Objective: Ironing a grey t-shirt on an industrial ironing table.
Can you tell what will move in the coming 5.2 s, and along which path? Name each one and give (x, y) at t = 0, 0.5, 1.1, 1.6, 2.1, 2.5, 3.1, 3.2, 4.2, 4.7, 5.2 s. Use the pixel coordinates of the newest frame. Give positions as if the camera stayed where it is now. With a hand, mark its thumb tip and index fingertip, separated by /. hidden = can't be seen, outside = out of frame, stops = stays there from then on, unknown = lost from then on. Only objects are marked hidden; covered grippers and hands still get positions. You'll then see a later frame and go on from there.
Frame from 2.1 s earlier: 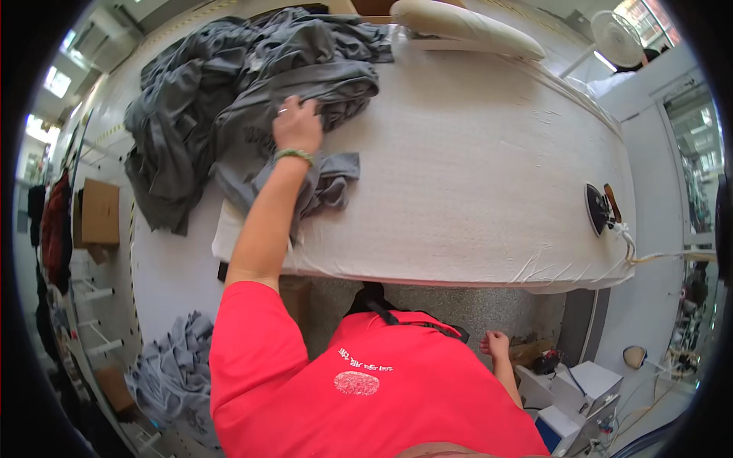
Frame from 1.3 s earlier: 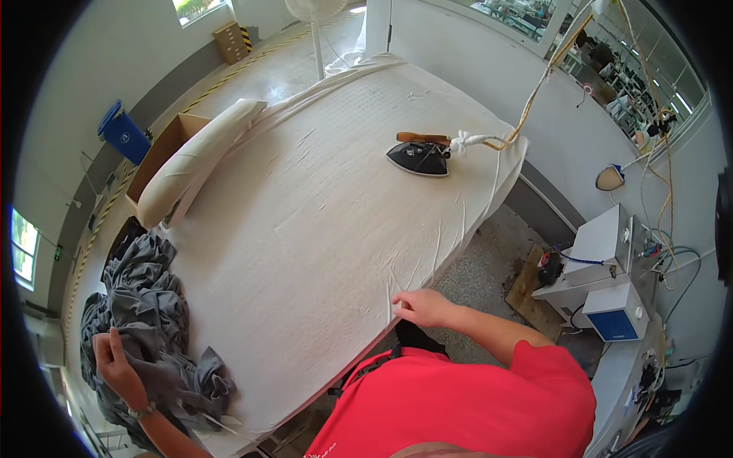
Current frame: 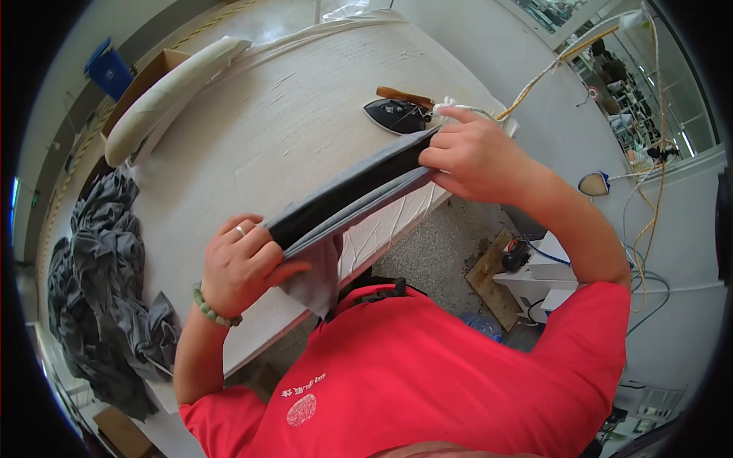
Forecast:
grey hooded shirt: (338, 218) (326, 220) (235, 206) (207, 207) (204, 220) (262, 231) (299, 228) stops
black steam iron with wooden handle: (400, 112) (400, 112) (400, 112) (400, 112) (400, 112) (400, 112) (400, 112) (400, 112) (400, 112) (409, 141) (371, 154)
left hand: (301, 264)/(265, 263) (279, 256)/(263, 258) (141, 251)/(140, 242) (151, 292)/(151, 285) (163, 247)/(156, 239) (277, 229)/(270, 229) (341, 245)/(337, 242) (338, 218)/(335, 211) (370, 186)/(359, 161) (369, 219)/(351, 196) (369, 233)/(350, 213)
right hand: (438, 182)/(439, 173) (434, 149)/(438, 141) (309, 89)/(302, 78) (324, 26)/(307, 12) (300, 93)/(306, 84) (346, 130)/(353, 125) (390, 154)/(384, 154) (368, 140)/(366, 136) (380, 132)/(379, 125) (411, 129)/(409, 118) (372, 142)/(368, 134)

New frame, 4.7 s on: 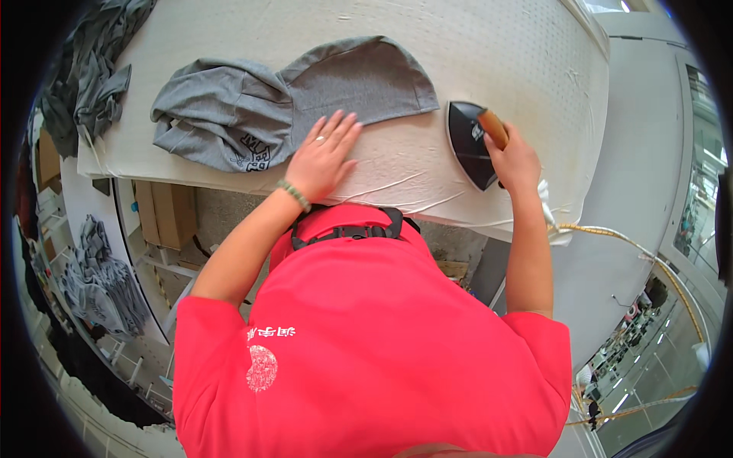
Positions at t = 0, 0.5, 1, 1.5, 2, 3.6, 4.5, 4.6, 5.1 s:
grey hooded shirt: (286, 105) (286, 105) (286, 105) (286, 105) (286, 105) (237, 119) (224, 72) (222, 61) (284, 132)
black steam iron with wooden handle: (475, 142) (423, 111) (330, 142) (438, 121) (347, 125) (347, 82) (509, 133) stops
left hand: (352, 162)/(358, 124) (337, 173)/(338, 139) (285, 180)/(286, 170) (279, 169)/(282, 159) (296, 172)/(298, 167) (209, 183)/(216, 168) unknown
right hand: (492, 134)/(505, 122) (440, 100)/(448, 88) (342, 149)/(354, 133) (449, 112)/(464, 118) (350, 139)/(360, 123) (364, 72)/(377, 65) (469, 33)/outside (459, 32)/outside (358, 49)/(373, 47)

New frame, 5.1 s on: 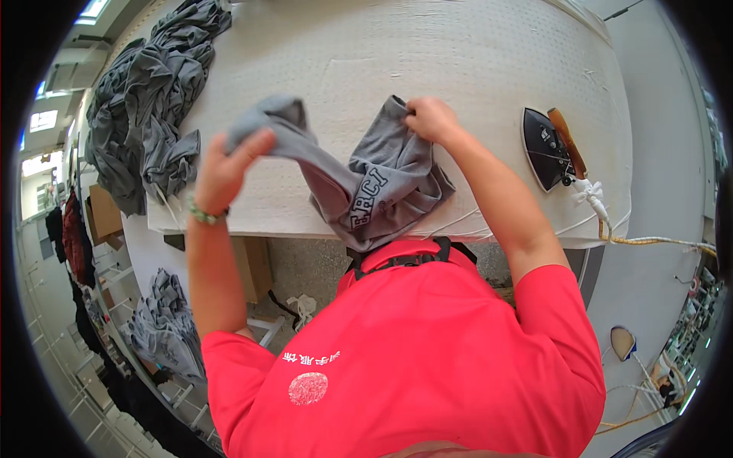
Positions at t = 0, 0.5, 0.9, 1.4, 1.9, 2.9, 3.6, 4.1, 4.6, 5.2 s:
grey hooded shirt: (361, 183) (353, 76) (346, 115) (346, 115) (346, 115) (345, 142) (318, 132) (319, 117) (320, 141) (317, 128)
left hand: (246, 140)/(252, 123) (181, 196)/(187, 178) (311, 157)/(322, 159) (322, 138)/(324, 143) (320, 141)/(325, 145) (267, 131)/(278, 127) (293, 171)/(301, 173) (273, 162)/(267, 151) (307, 196)/(302, 193) (381, 168)/(387, 148)
right hand: (409, 101)/(420, 97) (546, 127)/(541, 119) (317, 387)/(270, 370) (393, 409)/(344, 416) (345, 409)/(303, 403) (528, 144)/(529, 140) (458, 173)/(463, 170) (470, 152)/(467, 142) (466, 183)/(464, 171) (408, 184)/(409, 158)

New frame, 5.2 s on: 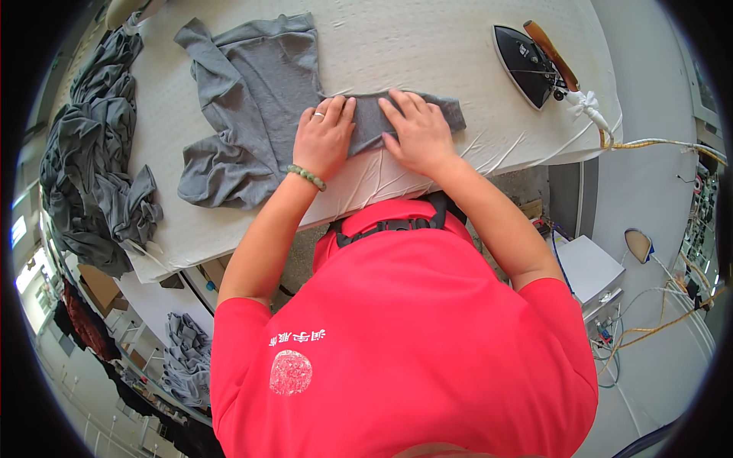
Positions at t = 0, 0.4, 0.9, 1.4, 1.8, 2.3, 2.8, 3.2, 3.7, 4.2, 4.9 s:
grey hooded shirt: (269, 109) (272, 110) (281, 118) (275, 118) (273, 118) (284, 127) (284, 127) (284, 127) (284, 127) (284, 127) (304, 119)
black steam iron with wooden handle: (531, 64) (531, 64) (531, 64) (531, 64) (531, 64) (526, 65) (491, 103) (471, 109) (388, 99) (341, 108) (469, 90)
left hand: (354, 129)/(354, 104) (366, 132)/(363, 104) (419, 130)/(419, 103) (441, 128)/(441, 100) (442, 128)/(442, 99) (451, 129)/(444, 95) (449, 126)/(443, 92) (413, 128)/(402, 99) (354, 125)/(338, 107) (277, 186)/(273, 181) (236, 190)/(240, 183)
right hand: (390, 136)/(383, 108) (455, 117)/(459, 96) (450, 118)/(442, 106) (444, 120)/(433, 108) (447, 128)/(446, 121) (530, 56)/(534, 39) (494, 100)/(489, 81) (469, 105)/(470, 90) (394, 93)/(399, 76) (367, 101)/(354, 88) (478, 83)/(489, 73)

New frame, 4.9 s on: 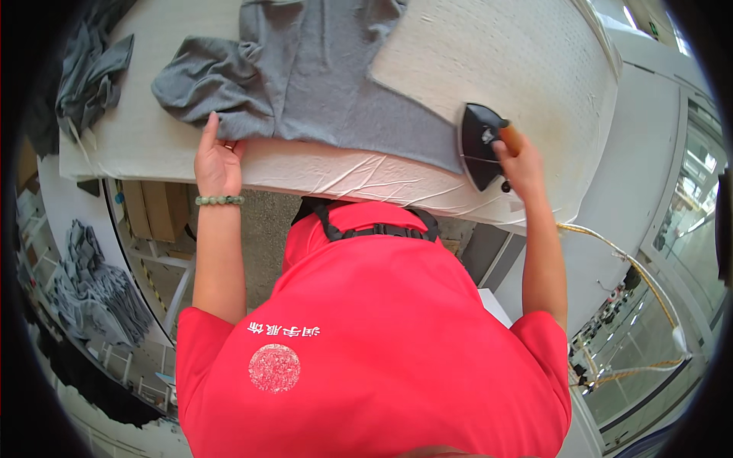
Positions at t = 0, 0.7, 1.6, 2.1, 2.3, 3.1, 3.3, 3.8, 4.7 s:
grey hooded shirt: (321, 78) (408, 161) (309, 166) (284, 122) (334, 110) (312, 104) (324, 102) (311, 67) (323, 73)
black steam iron with wooden handle: (488, 145) (555, 152) stops
left hand: (215, 114)/(220, 107) (388, 249)/(367, 180) (208, 211)/(152, 222) outside (365, 33)/(368, 12) (259, 37)/(250, 33) (361, 55)/(349, 52) (409, 77)/(416, 71) (286, 121)/(297, 113)
right hand: (494, 142)/(506, 138) (521, 109)/(522, 94) (491, 138)/(491, 124) (492, 175)/(486, 172) (486, 168)/(483, 171) (477, 167)/(483, 139) (495, 176)/(500, 154) (481, 145)/(484, 140) (479, 144)/(489, 136)

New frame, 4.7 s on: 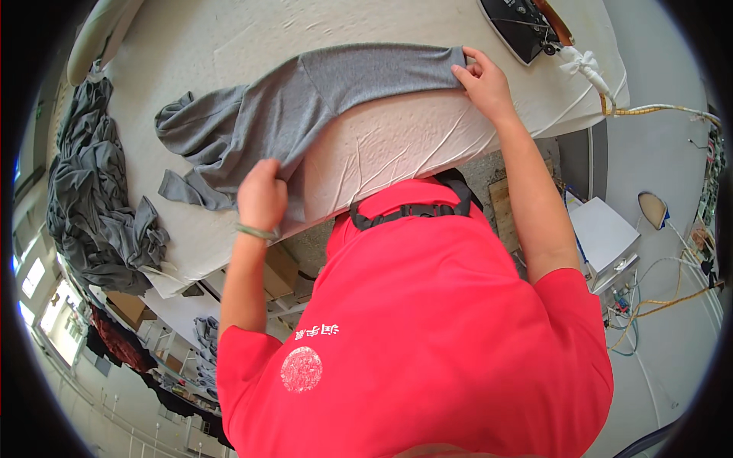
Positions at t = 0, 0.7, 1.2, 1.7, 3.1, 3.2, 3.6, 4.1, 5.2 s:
black steam iron with wooden handle: (523, 23) (523, 23) (523, 23) (523, 23) (523, 23) (523, 23) (516, 19) (503, 37) (439, 90)
left hand: (271, 179)/(275, 167) (303, 56)/(300, 52) (375, 131)/(375, 103) (379, 126)/(378, 103) (451, 111)/(450, 86) stops
right hand: (452, 67)/(459, 51) (452, 71)/(459, 59) (407, 114)/(398, 94) (415, 114)/(408, 94) (448, 45)/(452, 31) (448, 45)/(449, 33) outside (502, 27)/(510, 20) (440, 86)/(448, 70)

